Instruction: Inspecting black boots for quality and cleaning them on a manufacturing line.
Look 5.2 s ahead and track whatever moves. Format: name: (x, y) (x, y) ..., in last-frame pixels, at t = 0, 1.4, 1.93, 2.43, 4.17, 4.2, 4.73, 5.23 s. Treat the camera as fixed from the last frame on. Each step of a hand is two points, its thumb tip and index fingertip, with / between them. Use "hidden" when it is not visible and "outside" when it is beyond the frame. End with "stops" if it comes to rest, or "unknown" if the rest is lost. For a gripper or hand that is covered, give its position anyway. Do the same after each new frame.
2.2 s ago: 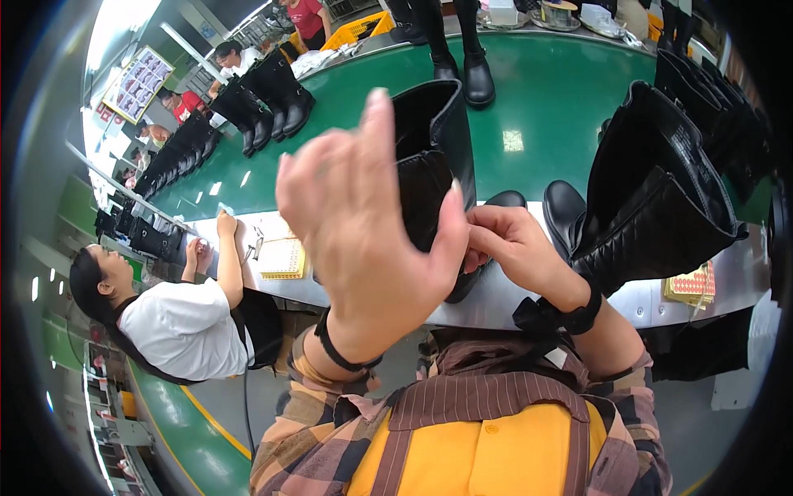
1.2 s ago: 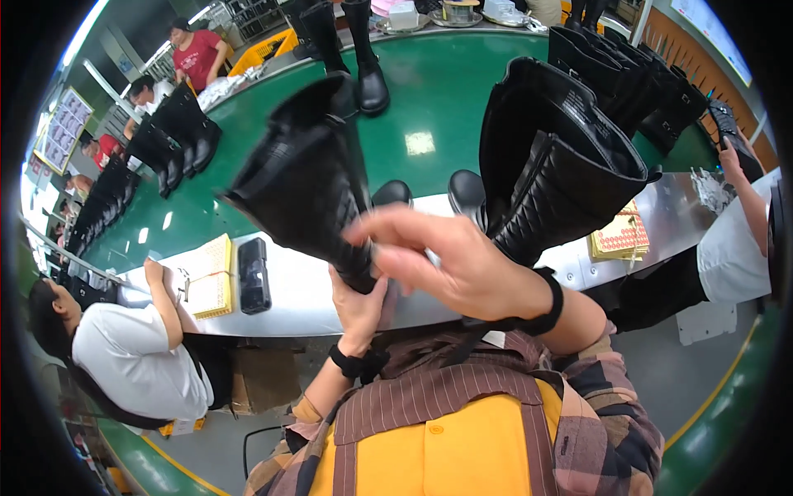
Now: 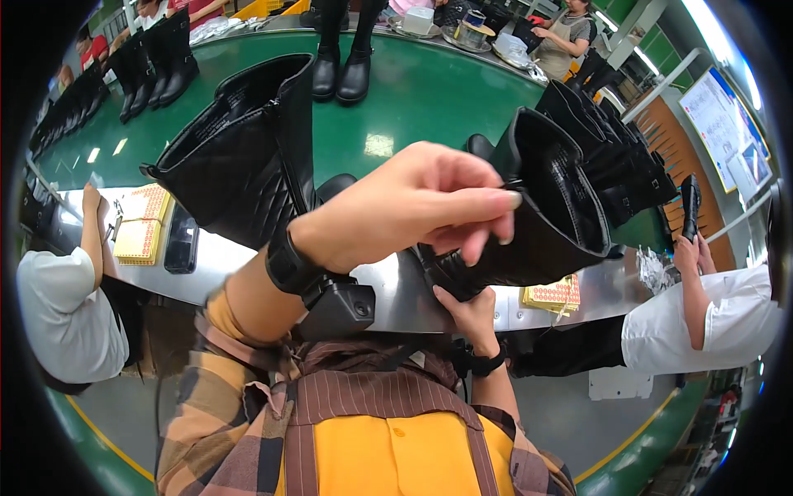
black quilted tall boot: (254, 167) (298, 146) (287, 145) (271, 163) (255, 159) (256, 160) (267, 160) (255, 160)
black quilted tall boot: (527, 211) (481, 173) (524, 190) (542, 206) stops
left hand: (500, 190)/(497, 232) (348, 179)/(362, 168) (353, 193)/(361, 179) (374, 211)/(376, 192) (355, 182)/(351, 167) (354, 181)/(349, 166) stops
right hand: (439, 290)/(448, 274) (433, 193)/(414, 179) (454, 235)/(456, 222) (428, 264)/(437, 259) (431, 192)/(410, 152) (428, 194)/(404, 151) (330, 422)/(277, 354) (454, 284)/(486, 279)

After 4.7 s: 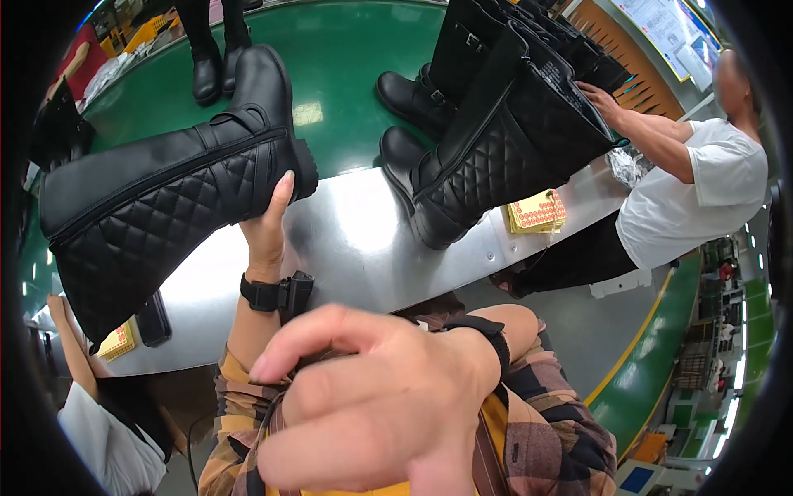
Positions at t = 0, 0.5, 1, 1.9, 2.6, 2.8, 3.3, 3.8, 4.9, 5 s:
black quilted tall boot: (180, 192) (170, 199) (201, 208) (243, 224) (268, 102) (243, 83) (252, 93) (255, 88) (347, 98) (358, 112)
black quilted tall boot: (502, 143) (502, 143) (483, 150) (363, 224) (360, 109) (341, 58) (335, 65) (337, 60) (405, 117) (419, 161)
left hand: (286, 176)/(272, 157) (285, 178)/(268, 158) (292, 230)/(294, 205) (286, 241)/(284, 226) (239, 179)/(276, 155) (226, 178)/(258, 153) (226, 180)/(254, 160) (225, 180)/(254, 160) (254, 182)/(285, 160) (269, 185)/(300, 168)
right hand: outside/(281, 462) (439, 253)/(473, 234) (441, 208)/(429, 192) (386, 188)/(385, 133) (366, 145)/(331, 155) (379, 139)/(344, 140) (387, 135)/(354, 139) (386, 136)/(354, 138) (436, 102)/outside (456, 18)/outside

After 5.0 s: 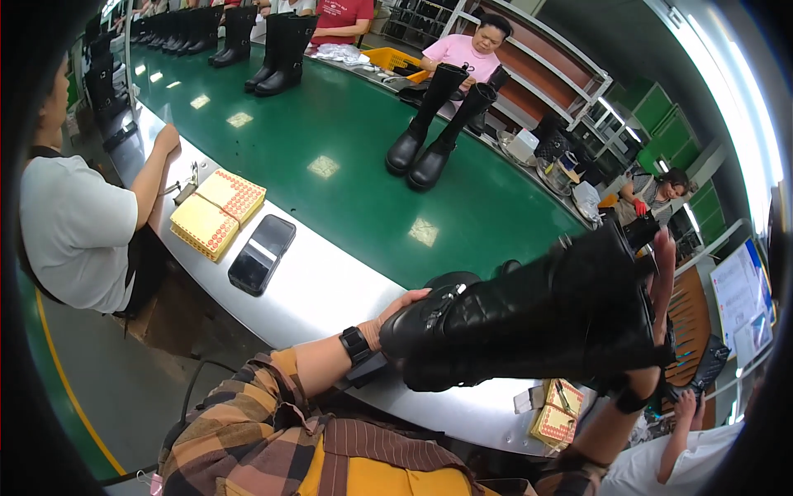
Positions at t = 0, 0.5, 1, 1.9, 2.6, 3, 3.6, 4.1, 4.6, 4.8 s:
black quilted tall boot: (520, 304) (517, 280) (529, 179) (520, 188) stops
black quilted tall boot: (527, 353) (512, 343) (523, 208) (491, 174) stops
black tall buckled boot: (421, 122) (421, 122) (421, 122) (421, 122) (421, 122) (416, 113) (401, 180) (477, 311) (445, 278) (442, 274)
small metal thread snips: (564, 397) (564, 397) (564, 397) (564, 397) (564, 397) (564, 397) (564, 397) (567, 400) (583, 388) (560, 373)
left hand: (429, 292)/(455, 300) (437, 297)/(456, 307) (421, 305)/(430, 313) (415, 305)/(423, 313) (380, 156)/(376, 165) (387, 148)/(376, 151) (356, 223)/(354, 224) (407, 360)/(371, 329) (416, 347)/(383, 304) (421, 344)/(391, 307)
right hand: (607, 308)/(659, 244) (592, 256)/(597, 227) (566, 150)/(583, 150) (466, 385)/(475, 392) (463, 415)/(469, 426) (464, 415)/(469, 426) (462, 407)/(468, 418) (568, 406)/(576, 398) (582, 390)/(584, 385) (568, 384)/(559, 378)

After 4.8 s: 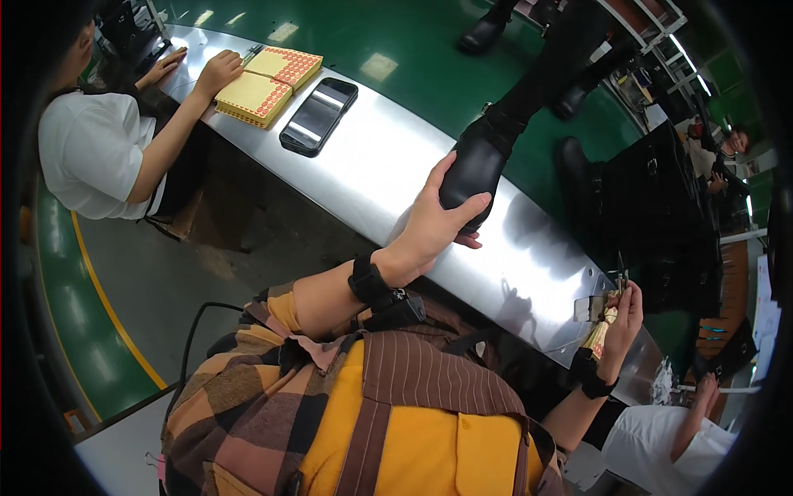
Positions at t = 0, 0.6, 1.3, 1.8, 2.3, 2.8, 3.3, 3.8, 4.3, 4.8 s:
black tall buckled boot: (518, 112) (544, 139) (552, 152) (545, 148) (524, 106) outside outside (539, 1) stops
small metal thread snips: (622, 275) (534, 167) (517, 164) (551, 172) (594, 280) (550, 289) (548, 285) (564, 285) (673, 357) (648, 346)
left hand: (489, 200)/(456, 162) (509, 243)/(487, 185) (508, 258)/(494, 198) (502, 253)/(489, 194) (467, 212)/(437, 174) (431, 33)/(401, 31) (435, 17)/(423, 9) (541, 4)/(542, 30) unknown
right hand: (628, 290)/(620, 282) (540, 181)/(553, 176) (518, 166)/(536, 183) (552, 172)/(566, 184) (584, 283)/(591, 290) (540, 307)/(545, 311) (538, 310)/(539, 322) (536, 305)/(542, 309) (660, 356)/(666, 356) (606, 331)/(609, 332)

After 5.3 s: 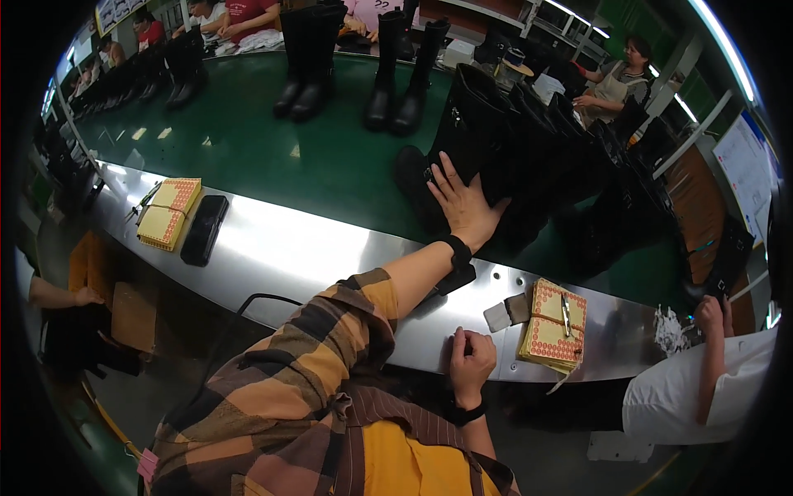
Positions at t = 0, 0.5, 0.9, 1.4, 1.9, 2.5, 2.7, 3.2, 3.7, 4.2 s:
black quilted buckled boot: (456, 149) (408, 125) (349, 186) (292, 205) (306, 202) (294, 254) (294, 253) (307, 291) (451, 350) (426, 190)
black quilted buckled boot: hidden (436, 115) (437, 221) (501, 256) (513, 256) (470, 298) (476, 298) (383, 310) (472, 223) (479, 274)
left hand: (504, 201)/(472, 162) (434, 125)/(418, 125) (413, 305)/(374, 214) (332, 288)/(268, 268) (339, 305)/(339, 275) (326, 291)/(355, 288) (328, 297)/(357, 296) (367, 288)/(368, 263) (349, 251)/(362, 218) (321, 248)/(359, 248)
right hand: (460, 331)/(461, 337) (461, 331)/(464, 338) (378, 322)/(440, 259) (434, 299)/(444, 290) (411, 335)/(429, 312) (428, 332)/(407, 313) (434, 333)/(413, 312) (404, 308)/(435, 264) (474, 272)/(448, 253) (470, 287)/(438, 267)

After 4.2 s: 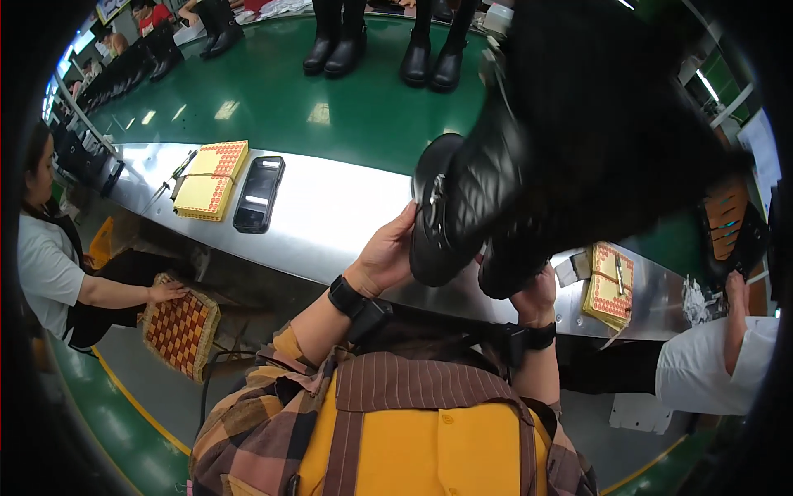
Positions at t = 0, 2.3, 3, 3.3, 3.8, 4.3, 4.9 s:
black quilted buckled boot: (520, 149) (491, 285) (558, 221) (574, 204) (547, 198) (523, 132) (499, 25)
black quilted buckled boot: (551, 229) (502, 343) (535, 204) (485, 187) (508, 178) (463, 85) (479, 6)
left hand: (411, 203)/(449, 202) (451, 235)/(476, 251) (444, 229)/(421, 179) (483, 314)/(466, 255) (475, 289)/(472, 217) (461, 233)/(450, 206) (495, 58)/(475, 55)
right hand: (543, 242)/(514, 223) (554, 286)/(538, 266) (566, 212)/(570, 207) (524, 268)/(550, 230) (459, 316)/(511, 268) (516, 305)/(529, 288) (519, 308)/(523, 306)

